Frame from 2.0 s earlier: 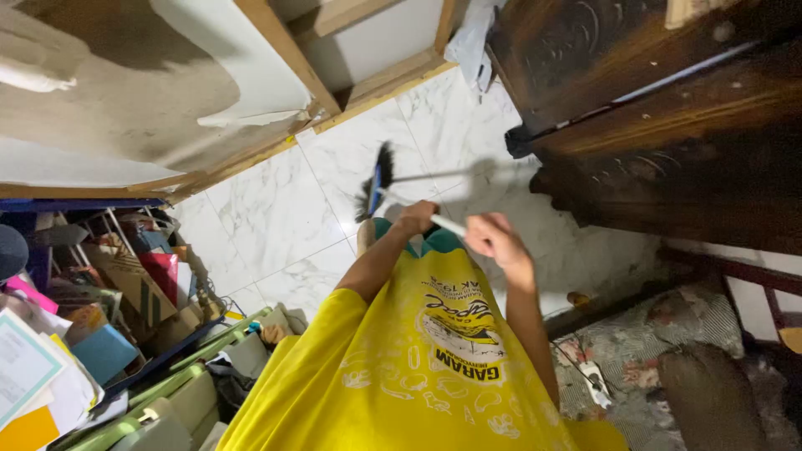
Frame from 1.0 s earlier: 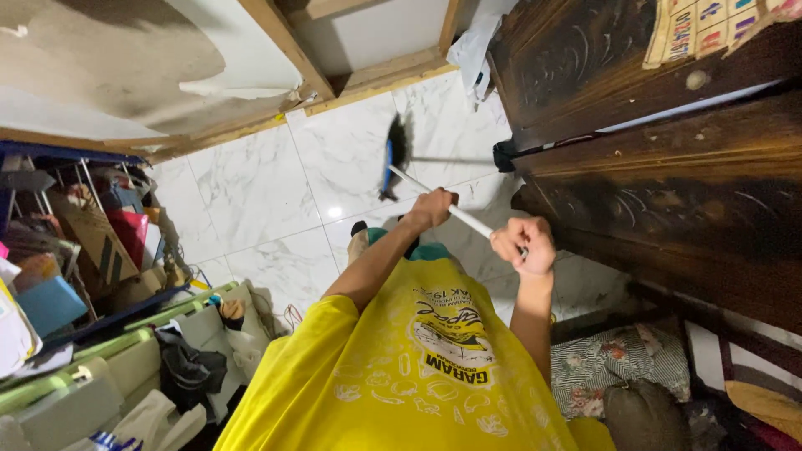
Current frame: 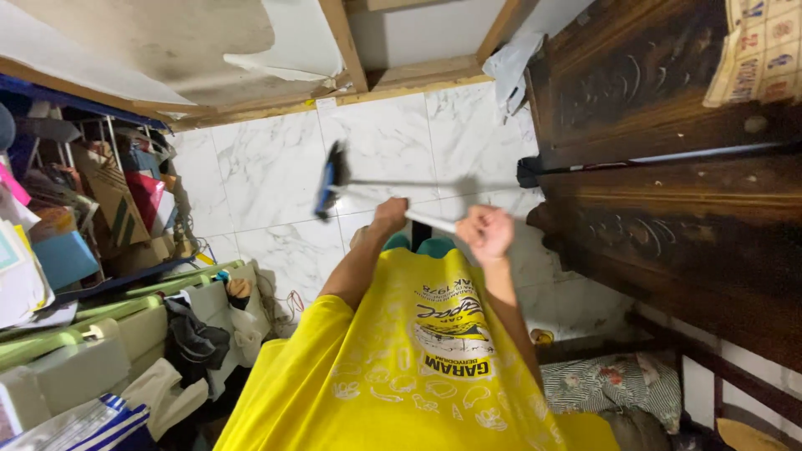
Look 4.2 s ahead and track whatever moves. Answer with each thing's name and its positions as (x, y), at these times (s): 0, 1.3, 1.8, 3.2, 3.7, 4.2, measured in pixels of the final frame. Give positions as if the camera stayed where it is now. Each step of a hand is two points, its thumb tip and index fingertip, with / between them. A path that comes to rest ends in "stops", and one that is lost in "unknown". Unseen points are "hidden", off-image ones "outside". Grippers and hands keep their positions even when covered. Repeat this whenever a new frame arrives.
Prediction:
broom with blue head, black bristles and white handle: (365, 199) (363, 193) (345, 202) (399, 204) (462, 201) (437, 207)
left hand: (402, 215)/(404, 210) (395, 216)/(399, 210) (384, 218)/(383, 208) (444, 234)/(445, 226) (501, 234)/(495, 229) (470, 229)/(467, 224)
right hand: (501, 206)/(485, 229) (446, 232)/(438, 250) (449, 230)/(437, 248) (533, 242)/(513, 263) (602, 256)/(576, 272) (520, 237)/(521, 260)

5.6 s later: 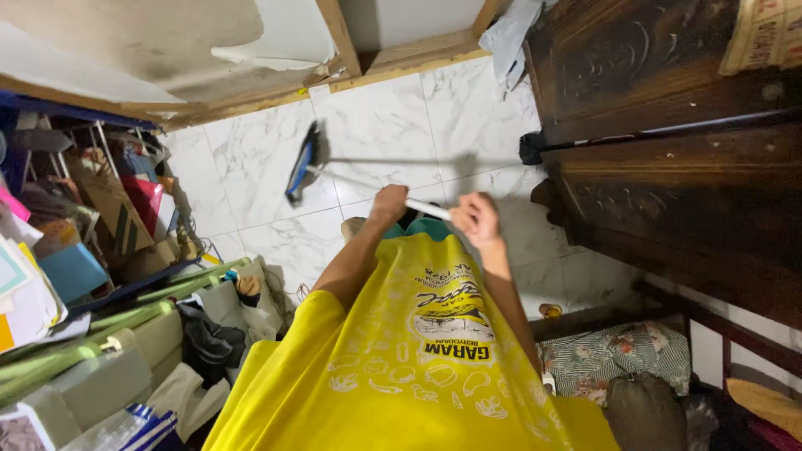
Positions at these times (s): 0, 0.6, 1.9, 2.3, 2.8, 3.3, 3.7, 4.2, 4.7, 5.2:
broom with blue head, black bristles and white handle: (352, 182) (392, 166) (455, 179) (482, 165) (476, 186) (390, 199) (407, 182) (372, 204) (372, 202) (429, 185)
left hand: (403, 202)/(405, 198) (442, 190)/(439, 185) (496, 194)/(490, 189) (538, 182)/(518, 186) (523, 196)/(504, 200) (453, 196)/(437, 201) (466, 191)/(457, 194) (427, 201)/(423, 204) (448, 204)/(438, 205) (484, 190)/(474, 204)
right hand: (477, 187)/(478, 215) (519, 180)/(522, 207) (561, 176)/(571, 199) (635, 170)/(622, 198) (591, 190)/(596, 212) (493, 190)/(509, 210) (519, 163)/(524, 193) (455, 171)/(466, 200) (544, 165)/(539, 199) (569, 200)/(561, 229)

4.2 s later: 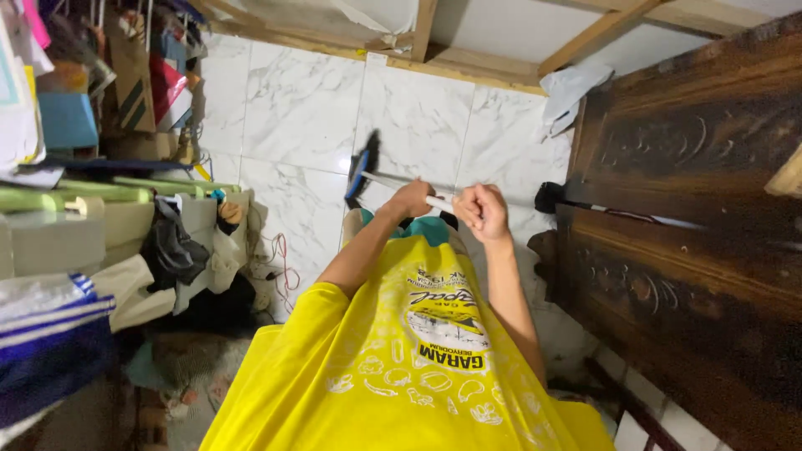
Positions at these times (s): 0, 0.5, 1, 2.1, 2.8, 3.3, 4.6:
broom with blue head, black bristles and white handle: (387, 183) (389, 181) (448, 188) (423, 187) (501, 201) (454, 209) (472, 195)
left hand: (435, 203)/(430, 204) (457, 213)/(445, 210) (493, 214)/(478, 223) (480, 204)/(457, 220) (546, 219)/(520, 233) (496, 214)/(484, 225) (516, 199)/(503, 212)
right hand: (483, 184)/(480, 215) (561, 213)/(543, 241) (573, 253)/(553, 276) (570, 233)/(550, 260) (661, 263)/(624, 284) (618, 243)/(585, 266) (632, 248)/(593, 262)

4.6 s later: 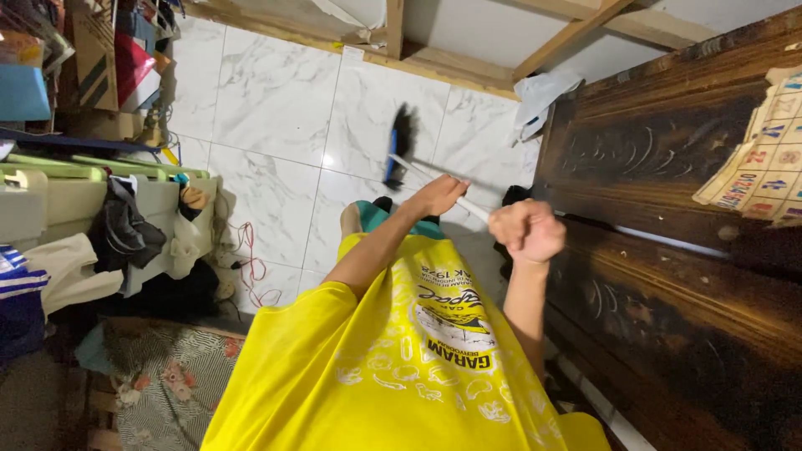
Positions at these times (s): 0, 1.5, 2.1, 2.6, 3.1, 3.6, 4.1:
broom with blue head, black bristles and white handle: (419, 174) (408, 182) (394, 178) (462, 183) (447, 191) (431, 175) (480, 199)
left hand: (467, 182)/(457, 195) (455, 193)/(441, 206) (447, 198)/(433, 210) (508, 212)/(493, 219) (481, 225)/(475, 229) (472, 216)/(463, 221) (509, 240)/(506, 238)
right hand: (555, 220)/(524, 236) (529, 211)/(510, 238) (536, 223)/(516, 246) (610, 259)/(576, 273) (566, 263)/(543, 283) (571, 272)/(541, 281) (623, 297)/(584, 300)

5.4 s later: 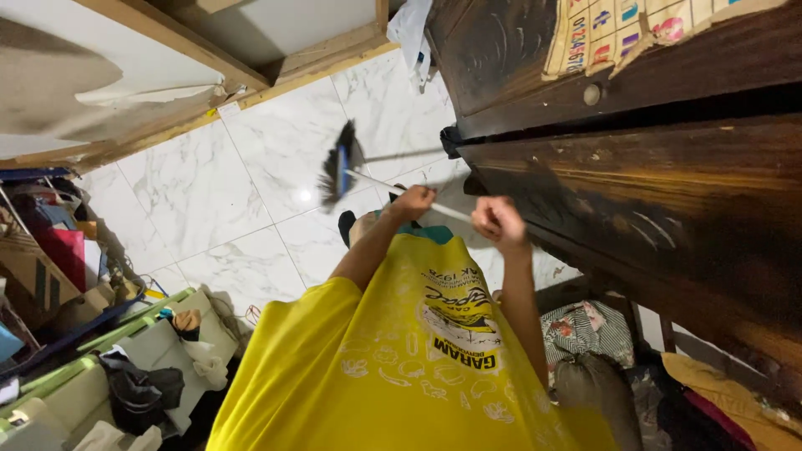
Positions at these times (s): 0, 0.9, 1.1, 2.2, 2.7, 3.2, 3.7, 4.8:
broom with blue head, black bristles and white handle: (378, 184) (381, 177) (385, 171) (331, 167) (348, 181) (313, 210) (301, 223) (268, 300)
left hand: (433, 193)/(428, 200) (435, 176)/(427, 190) (379, 171)/(377, 166) (232, 258)/(238, 247) (266, 251)/(265, 238) (267, 257)/(275, 254) (257, 284)/(267, 287) (254, 373)/(265, 367)
right hand: (496, 199)/(490, 225) (505, 174)/(488, 202) (528, 138)/(507, 157) (313, 147)/(329, 145) (334, 209)/(328, 200) (317, 223)/(313, 216) (304, 247)/(300, 235) (304, 296)/(300, 289)

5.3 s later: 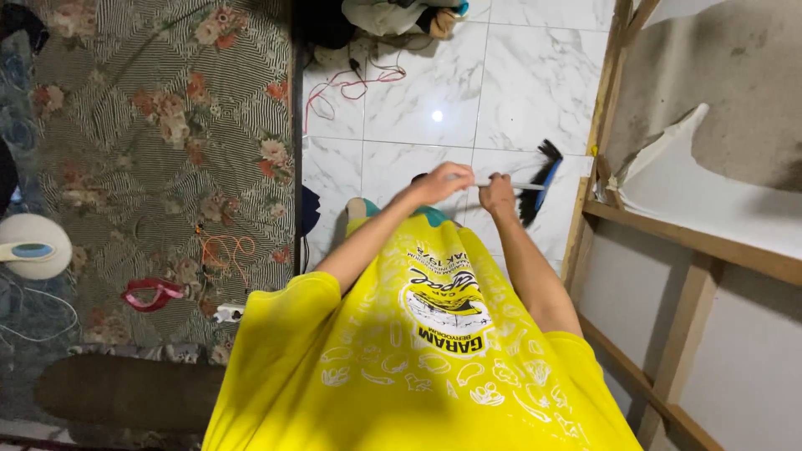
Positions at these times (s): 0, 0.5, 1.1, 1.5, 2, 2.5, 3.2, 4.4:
broom with blue head, black bristles and white handle: (518, 187) (468, 175) (439, 174) (467, 188) (445, 186) (489, 211) (476, 212) (381, 193)
left hand: (472, 181)/(466, 189) (405, 185)/(397, 193) (391, 199)/(393, 197) (404, 189)/(408, 195) (404, 207)/(401, 207) (425, 216)/(424, 221) (406, 224)/(405, 228) (319, 216)/(324, 223)
right hand: (481, 183)/(492, 177) (429, 184)/(435, 173) (418, 190)/(419, 177) (440, 190)/(448, 179) (431, 196)/(433, 183) (465, 208)/(475, 196) (457, 213)/(464, 203) (362, 205)/(366, 194)

